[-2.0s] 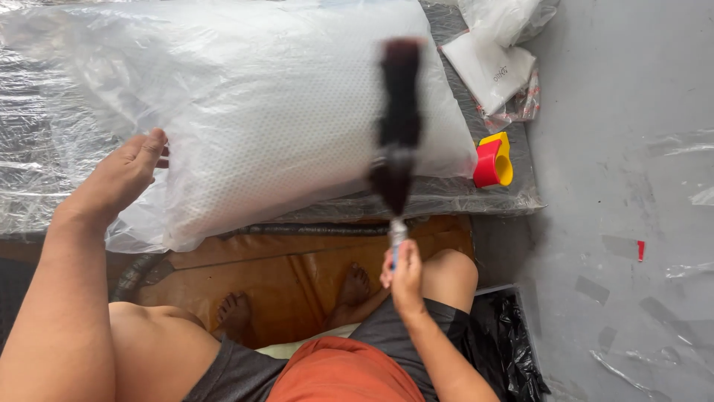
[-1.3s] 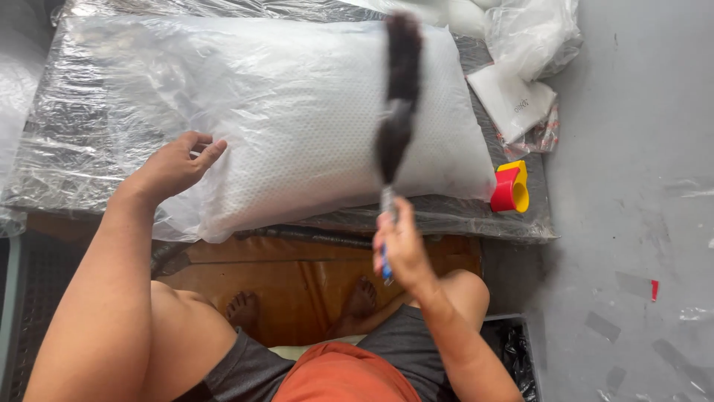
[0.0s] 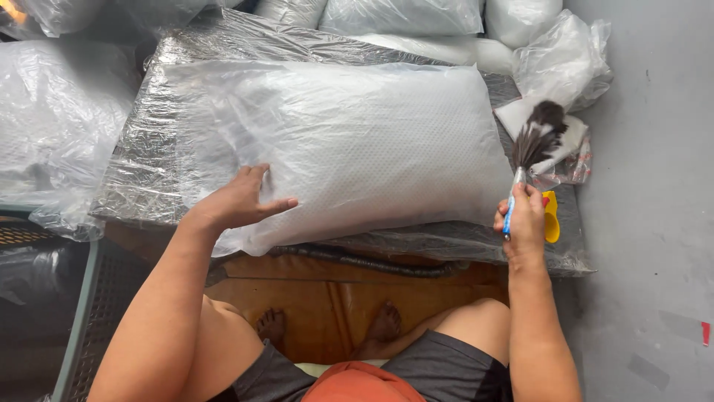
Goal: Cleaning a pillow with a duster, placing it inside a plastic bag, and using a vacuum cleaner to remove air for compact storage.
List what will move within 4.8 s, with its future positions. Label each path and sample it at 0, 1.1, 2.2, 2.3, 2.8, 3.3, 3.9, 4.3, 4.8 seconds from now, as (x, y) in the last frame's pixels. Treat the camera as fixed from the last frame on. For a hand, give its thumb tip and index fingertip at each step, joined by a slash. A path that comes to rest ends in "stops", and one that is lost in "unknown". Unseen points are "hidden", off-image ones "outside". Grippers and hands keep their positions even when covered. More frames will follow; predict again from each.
dark feather duster: (532, 151) (545, 172) (606, 165) (586, 152) (504, 163) (490, 113) (566, 117) (637, 118) outside
white pillow in a clear plastic bag: (363, 151) (365, 142) (366, 116) (358, 109) (366, 96) (364, 96) (372, 109) (409, 142) (432, 166)
left hand: (294, 200)/(261, 170) (256, 223)/(256, 180) (248, 79)/(246, 73) (250, 74)/(250, 70) (240, 70)/(244, 78) (232, 76)/(233, 77) (240, 85)/(222, 80) (277, 189)/(273, 175) (283, 172)/(293, 165)
right hand: (522, 183)/(518, 183) (478, 196)/(488, 203) (567, 216)/(536, 210) (551, 208)/(520, 202) (514, 187)/(491, 200) (493, 206)/(481, 194) (530, 178)/(509, 185) (552, 149)/(548, 154) (641, 112)/(624, 105)

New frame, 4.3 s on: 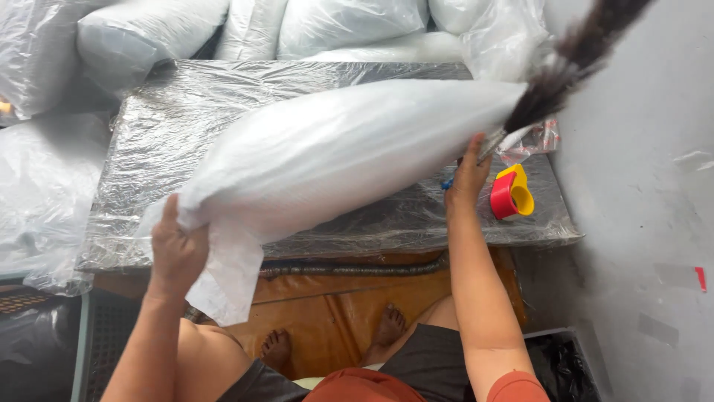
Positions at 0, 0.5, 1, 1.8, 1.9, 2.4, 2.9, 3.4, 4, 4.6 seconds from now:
dark feather duster: (552, 84) (616, 65) (457, 149) (408, 134) (418, 134) (250, 204) (242, 237) (239, 299) (302, 171) (231, 276)
white pillow in a clear plastic bag: (340, 151) (361, 168) (333, 170) (327, 168) stops
left hand: (209, 218)/(205, 206) (205, 201)/(220, 193) (212, 115)/(221, 119) (258, 217)/(216, 174) (246, 247)/(213, 201) (204, 248)/(194, 254) (196, 248)/(180, 256) (171, 219)/(153, 214) (208, 232)/(190, 234) (195, 188)/(165, 173)
right hand: (478, 129)/(486, 135) (533, 79)/(524, 75) (420, 230)/(429, 232) (410, 199)/(415, 206) (423, 194)/(431, 205) (312, 282)/(310, 239) (290, 320)/(280, 281) (294, 365)/(288, 334) (385, 276)/(370, 233) (284, 331)/(276, 297)

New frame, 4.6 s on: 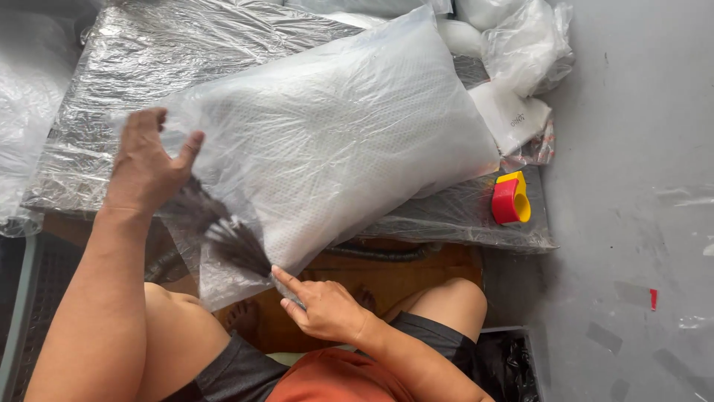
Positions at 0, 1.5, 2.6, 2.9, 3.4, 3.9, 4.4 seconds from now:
dark feather duster: (232, 240) (504, 187) (458, 166) (380, 172) (531, 130) (441, 93) (244, 247)
white pillow in a clear plastic bag: (335, 134) (335, 134) (375, 115) (384, 110) (374, 118) (350, 130) (350, 130)
left hand: (199, 136)/(162, 112) (277, 176)/(244, 147) (296, 177)/(303, 141) (291, 178)/(298, 141) (309, 211)/(327, 182) (314, 202)/(305, 169) (234, 152)/(207, 132)
right hand: (287, 304)/(279, 267) (465, 245)/(459, 246) (448, 238)/(439, 237) (414, 258)/(414, 249) (513, 193)/(529, 184) (439, 182)/(447, 159) (296, 302)/(293, 276)

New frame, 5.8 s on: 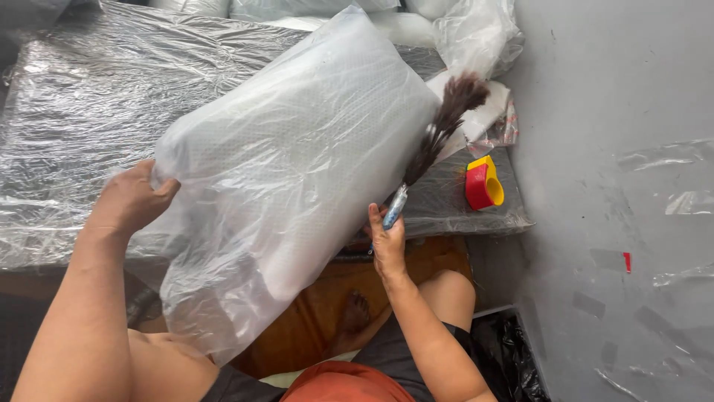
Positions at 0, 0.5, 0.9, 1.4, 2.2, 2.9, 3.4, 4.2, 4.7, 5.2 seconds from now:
dark feather duster: (430, 145) (446, 56) (275, 162) (309, 39) (342, 67) (389, 160) (488, 115) (445, 78) (271, 159) (285, 173)
white pillow in a clear plastic bag: (301, 156) (332, 136) (342, 130) (344, 141) (337, 137) stops
left hand: (171, 184)/(159, 172) (285, 258)/(262, 265) (300, 269)/(299, 271) (302, 270)/(299, 272) (311, 286)/(290, 276) (255, 221)/(235, 211) (318, 221)/(278, 180) (313, 225)/(275, 185) (314, 233)/(271, 192) (297, 224)/(258, 199)
right hand: (374, 210)/(378, 217) (431, 126)/(434, 140) (374, 175)/(364, 157) (373, 67)/(389, 44) (392, 116)/(402, 104) (447, 235)/(444, 242) (462, 205)/(465, 190) (449, 119)/(459, 112) (358, 152)/(340, 141) (384, 187)/(374, 155)

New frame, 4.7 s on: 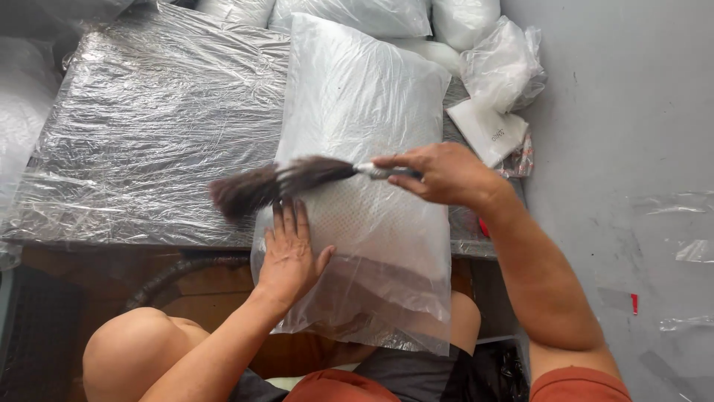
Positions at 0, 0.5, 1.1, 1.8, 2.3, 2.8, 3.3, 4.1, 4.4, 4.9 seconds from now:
dark feather duster: (310, 174) (318, 189) (415, 224) (471, 179) (463, 176) stops
white pillow in a clear plastic bag: (363, 151) (363, 151) (363, 151) (363, 151) (366, 150) (339, 115) (347, 132) (339, 140) stops
left hand: (334, 249)/(299, 204) (324, 239)/(286, 209) (294, 209)/(265, 191) (322, 223)/(266, 206) (323, 218)/(298, 224) (302, 181)/(264, 182) (307, 240)/(271, 209) (282, 261)/(279, 244) (287, 260)/(283, 243) (243, 317)/(271, 286)
right hand: (394, 178)/(377, 165) (412, 214)/(405, 182) (460, 293)/(466, 298) (463, 231)/(476, 222) (426, 232)/(425, 222) (433, 206)/(424, 205) (441, 236)/(443, 240) (413, 267)/(421, 251) (392, 277)/(400, 249) (402, 303)/(391, 278)

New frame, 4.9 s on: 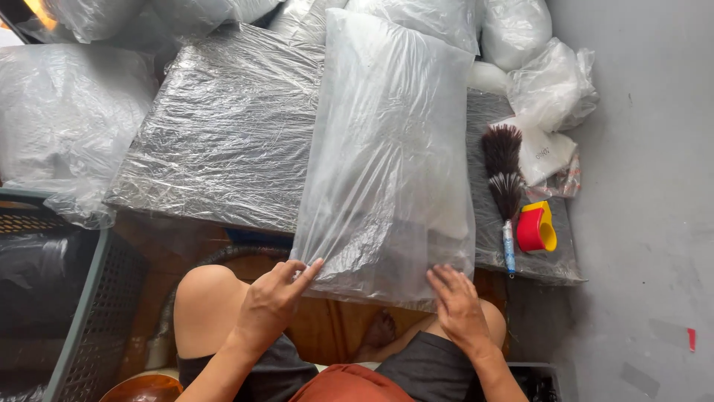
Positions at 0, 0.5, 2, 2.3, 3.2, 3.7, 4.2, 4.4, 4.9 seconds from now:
dark feather duster: (505, 190) (505, 190) (505, 190) (505, 190) (504, 182) (345, 200) (367, 169) (321, 199) (359, 173)
white pillow in a clear plastic bag: (390, 134) (402, 126) (402, 132) (402, 128) (361, 139) (366, 136) (365, 136) (362, 139) (386, 147)
left hand: (292, 285)/(319, 258) (370, 214)/(307, 199) (362, 217)/(351, 239) (376, 215)/(363, 240) (252, 206)/(255, 209) (249, 208)/(253, 212) (245, 214)/(251, 217) (245, 218)/(245, 229) (371, 267)/(326, 202)
right hand: (438, 299)/(429, 273) (438, 236)/(477, 235) (366, 257)/(366, 261) (367, 264)/(376, 253) (506, 238)/(512, 234) (422, 255)/(427, 231) (394, 257)/(401, 230) (394, 264)/(392, 238) (411, 248)/(411, 224)

